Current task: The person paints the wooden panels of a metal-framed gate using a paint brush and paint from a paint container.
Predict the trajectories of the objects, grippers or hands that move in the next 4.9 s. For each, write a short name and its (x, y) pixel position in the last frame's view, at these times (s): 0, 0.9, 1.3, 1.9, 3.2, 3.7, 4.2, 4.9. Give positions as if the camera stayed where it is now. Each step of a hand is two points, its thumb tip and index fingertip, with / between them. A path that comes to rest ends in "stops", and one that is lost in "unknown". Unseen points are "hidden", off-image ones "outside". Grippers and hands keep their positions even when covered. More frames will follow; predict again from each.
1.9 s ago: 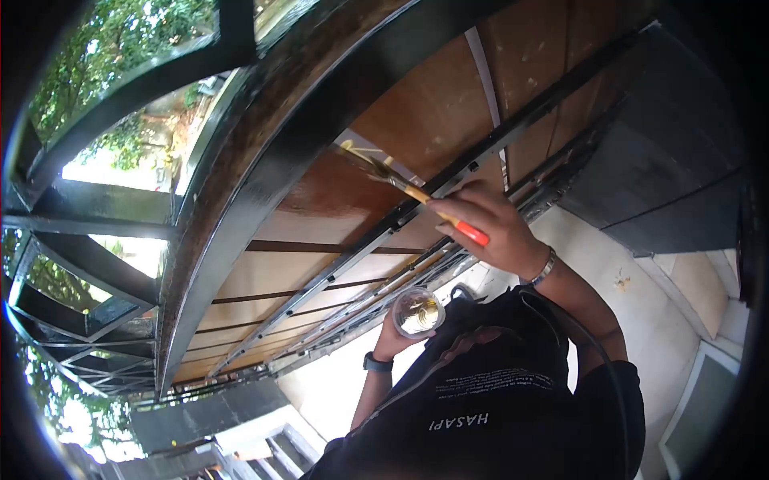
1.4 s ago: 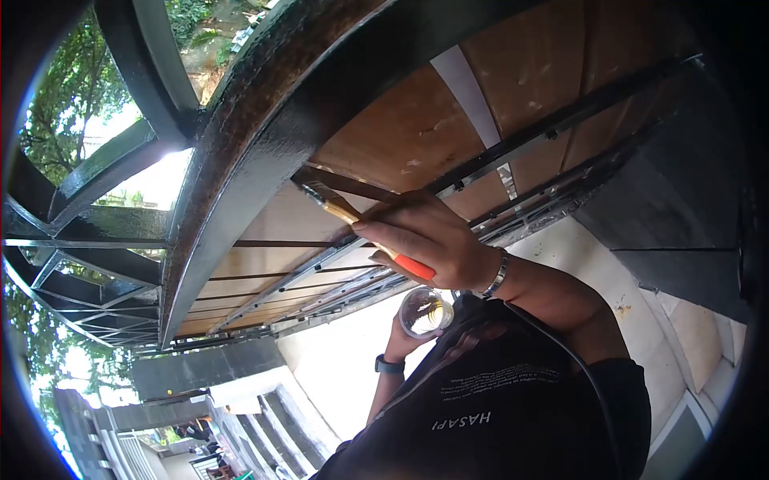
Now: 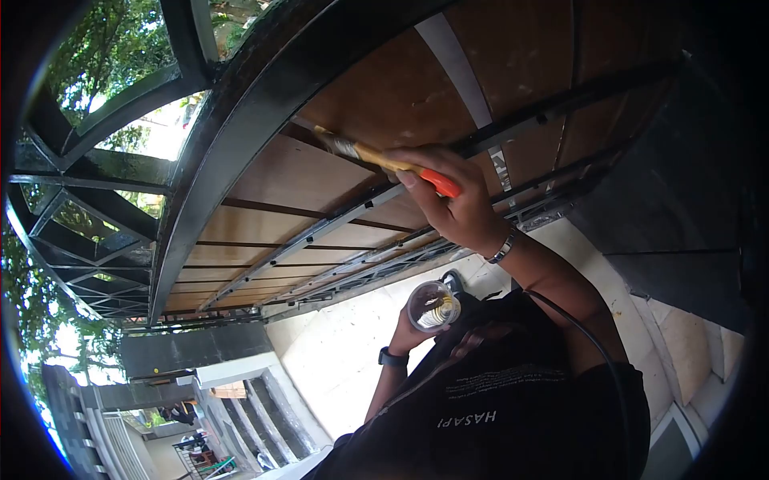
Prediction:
paint brush with orange-tipped handle: (382, 160) (412, 204) (403, 263) (397, 179) (449, 270) (449, 262) (476, 274) (433, 188)
clear plastic paint cup: (434, 307) (430, 308) (426, 310) (414, 304) (433, 264) (447, 265) (445, 251) (421, 231)
left hand: (449, 329)/(435, 286) (446, 331)/(428, 287) (442, 330)/(423, 289) (430, 324)/(410, 285) (441, 282)/(411, 251) (445, 279)/(423, 245) (457, 275)/(428, 239) (436, 258)/(416, 218)
right hand: (396, 185)/(392, 159) (434, 217)/(417, 200) (422, 272)/(404, 259) (420, 186)/(400, 175) (463, 269)/(457, 259) (458, 262)/(455, 254) (498, 278)/(485, 272) (461, 207)/(444, 181)

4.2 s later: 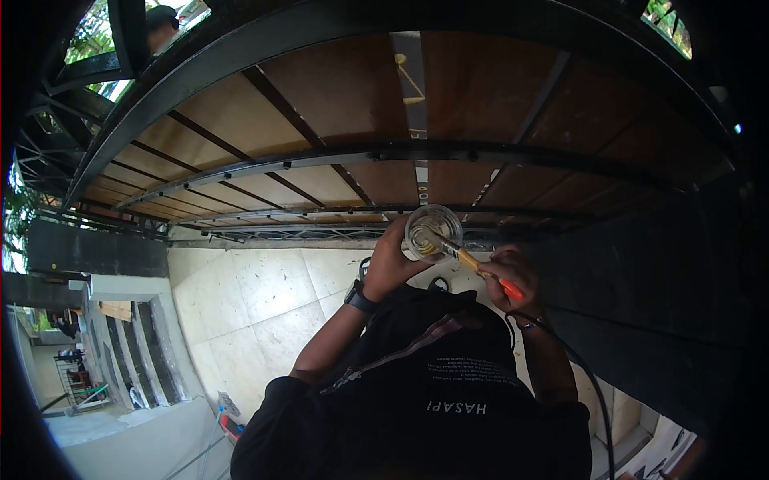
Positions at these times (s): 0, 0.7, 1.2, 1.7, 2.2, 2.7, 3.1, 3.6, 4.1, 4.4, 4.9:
paint brush with orange-tipped handle: (472, 263) (500, 171) (480, 146) (456, 163) (442, 181) (506, 173) (428, 182) (534, 178) (450, 180) (541, 178) (435, 169)
clear plastic paint cup: (433, 233) (418, 204) (380, 211) (380, 206) (374, 208) stops
left hand: (435, 259)/(420, 215) (424, 235)/(417, 191) (381, 238)/(386, 196) (378, 233)/(386, 193) (373, 236)/(379, 195) (371, 238)/(376, 199) (374, 240)/(380, 201) stops
right hand: (490, 274)/(484, 264) (515, 198)/(517, 170) (474, 196)/(470, 169) (457, 199)/(451, 173) (442, 216)/(436, 196) (502, 198)/(505, 182) (430, 203)/(430, 189) (530, 203)/(532, 193) (456, 201)/(458, 192) (534, 198)/(541, 190) (439, 192)/(439, 176)

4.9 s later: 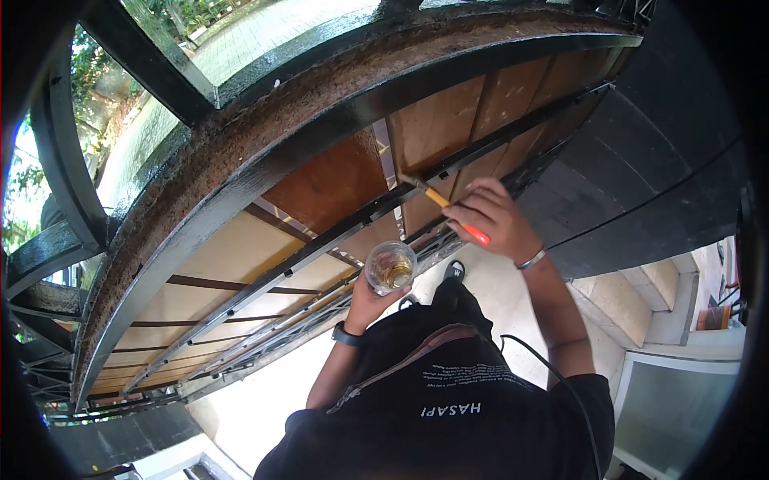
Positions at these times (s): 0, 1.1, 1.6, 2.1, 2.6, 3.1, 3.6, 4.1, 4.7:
paint brush with orange-tipped handle: (443, 204) (473, 164) (451, 202) (480, 160) (457, 186) (440, 195) (479, 169) (454, 197) (492, 151)
right hand: (455, 219)/(453, 208) (473, 203)/(471, 194) (463, 227)/(457, 214) (486, 197)/(484, 181) (468, 216)/(463, 202) (455, 228)/(448, 221) (487, 200)/(483, 185) (468, 228)/(461, 214) (489, 190)/(491, 174)

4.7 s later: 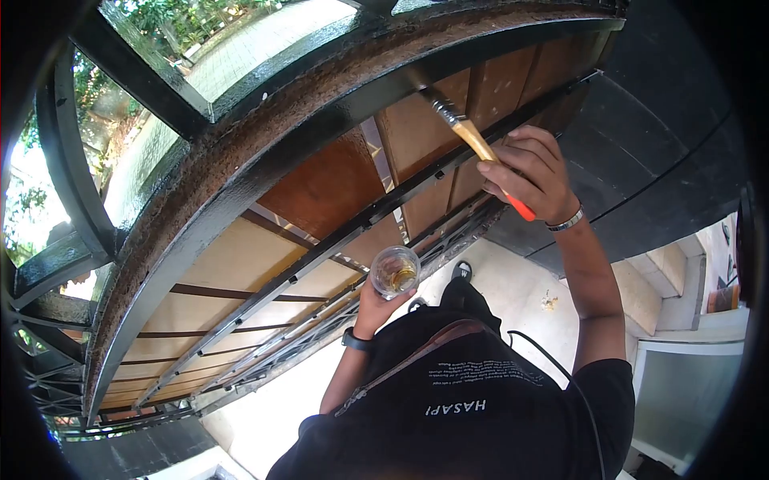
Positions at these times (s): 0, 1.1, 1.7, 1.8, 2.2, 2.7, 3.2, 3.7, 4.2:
paint brush with orange-tipped handle: (478, 145) (480, 152) (484, 168) (506, 132) (480, 185) (530, 105) (496, 159) (487, 154) (513, 139)
clear plastic paint cup: (395, 272) (396, 270) (404, 272) (406, 273) (403, 275) (434, 265) (441, 270) (437, 285) hidden
left hand: (414, 291)/(395, 259) (415, 291)/(396, 258) (422, 292)/(404, 260) (424, 293)/(406, 261) (423, 294)/(402, 262) (457, 281)/(429, 254) (465, 284)/(435, 259) (460, 297)/(428, 273) unknown
right hand: (479, 184)/(478, 167) (487, 186)/(485, 171) (496, 197)/(489, 183) (510, 172)/(508, 154) (494, 204)/(490, 191) (534, 141)/(538, 125) (510, 183)/(507, 168) (499, 185)/(498, 172) (522, 162)/(518, 150)

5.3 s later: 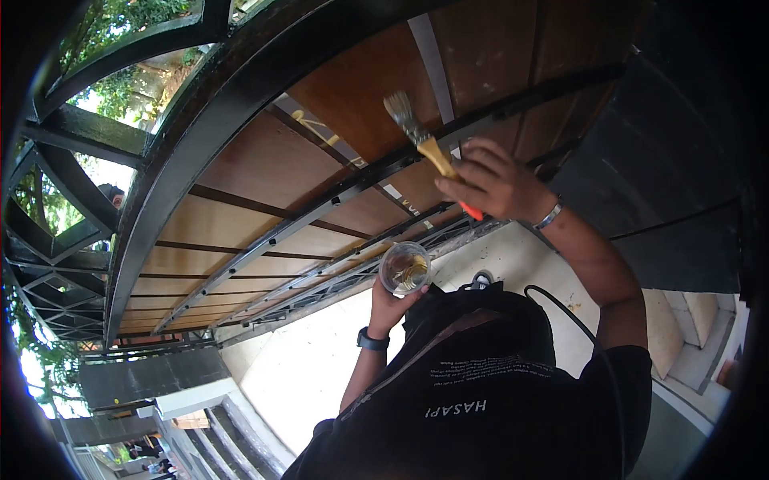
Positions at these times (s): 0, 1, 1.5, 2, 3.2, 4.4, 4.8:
paint brush with orange-tipped handle: (435, 155) (411, 187) (454, 123) (438, 85) (401, 269) (452, 245) (473, 200)
clear plastic paint cup: (406, 269) (407, 275) (403, 273) (395, 279) (388, 271) (402, 246) (400, 218)
left hand: (425, 288)/(402, 256) (427, 293)/(402, 261) (424, 291)/(399, 259) (417, 297)/(392, 265) (397, 279)/(366, 254) (419, 267)/(389, 239) (425, 237)/(396, 207)
right hand: (457, 192)/(442, 179) (431, 216)/(418, 208) (457, 161)/(456, 144) (443, 111)/(449, 96) (412, 272)/(409, 261) (472, 249)/(464, 242) (506, 191)/(486, 191)

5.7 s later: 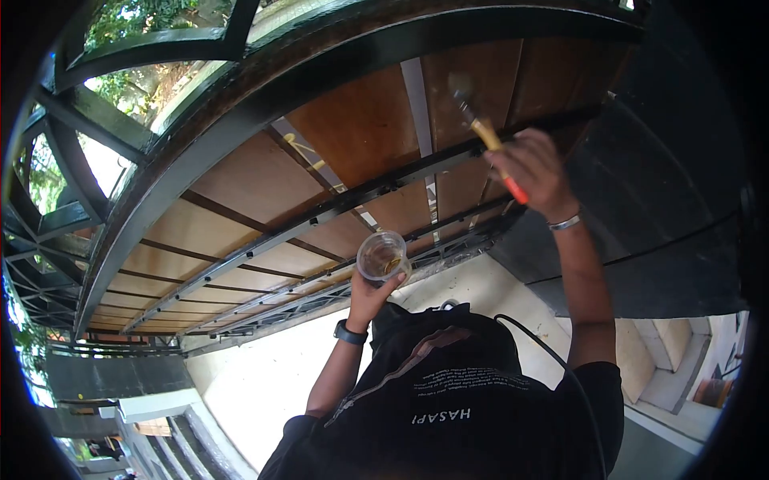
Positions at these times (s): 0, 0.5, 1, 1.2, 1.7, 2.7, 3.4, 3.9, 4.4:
paint brush with orange-tipped handle: (488, 137) (482, 142) (468, 161) (463, 183) (506, 104) (528, 93) (482, 165) (511, 118) (491, 162)
clear plastic paint cup: (383, 258) (383, 264) (382, 271) (382, 270) (385, 271) (386, 275) (387, 277) (384, 278) (391, 274)
left hand: (403, 277)/(385, 248) (402, 282)/(383, 254) (401, 288)/(384, 261) (401, 288)/(383, 260) (403, 289)/(385, 261) (405, 293)/(386, 264) (405, 295)/(387, 265) (402, 296)/(384, 267) (408, 293)/(391, 263)
right hand: (497, 168)/(492, 151) (492, 166)/(482, 149) (480, 190)/(471, 177) (479, 202)/(468, 191) (502, 138)/(505, 119) (526, 125)/(525, 103) (493, 187)/(485, 168) (512, 153)/(510, 135) (500, 181)/(497, 164)

